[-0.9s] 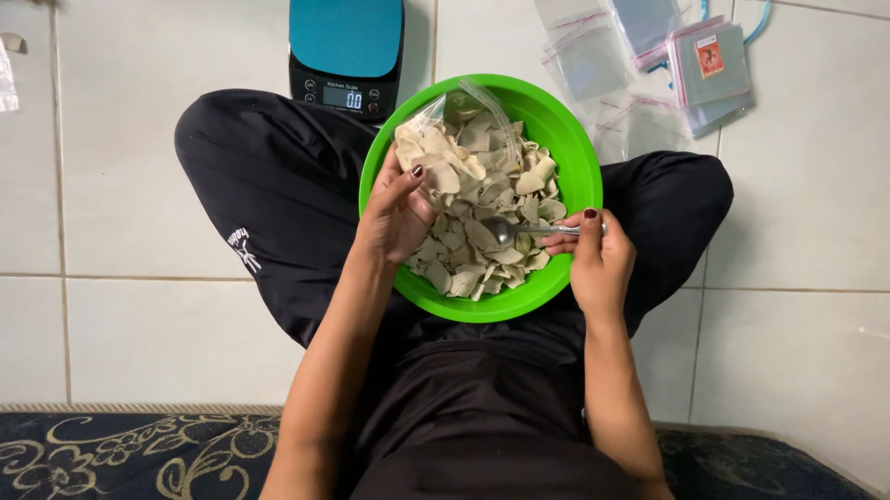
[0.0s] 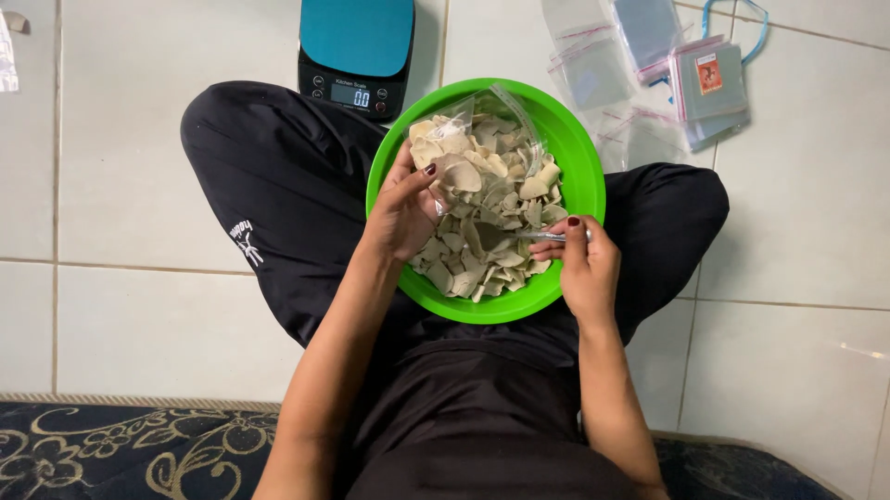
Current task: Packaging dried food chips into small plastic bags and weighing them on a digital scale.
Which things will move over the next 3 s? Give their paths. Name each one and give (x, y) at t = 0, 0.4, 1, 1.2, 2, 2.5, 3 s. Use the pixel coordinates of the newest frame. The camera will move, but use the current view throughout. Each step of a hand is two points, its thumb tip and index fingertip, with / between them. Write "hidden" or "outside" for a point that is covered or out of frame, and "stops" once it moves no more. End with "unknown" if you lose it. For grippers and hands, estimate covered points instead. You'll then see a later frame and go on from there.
metal spoon: (523, 236) (546, 232) (581, 182) (603, 170) (628, 161) (612, 173) (596, 168)
small clear plastic bag of chips: (456, 150) (457, 151) (479, 164) (479, 165) (382, 3) outside (364, 20)
left hand: (430, 169)/(429, 131) (429, 166)/(430, 127) (455, 185)/(451, 138) (457, 192)/(447, 135) (370, 27)/outside outside (344, 13)/(340, 16)
right hand: (578, 220)/(557, 233) (625, 213)/(597, 229) (669, 206)/(637, 206) (702, 232)/(667, 221) (713, 185)/(677, 187) (687, 186)/(656, 190) (669, 179)/(640, 185)

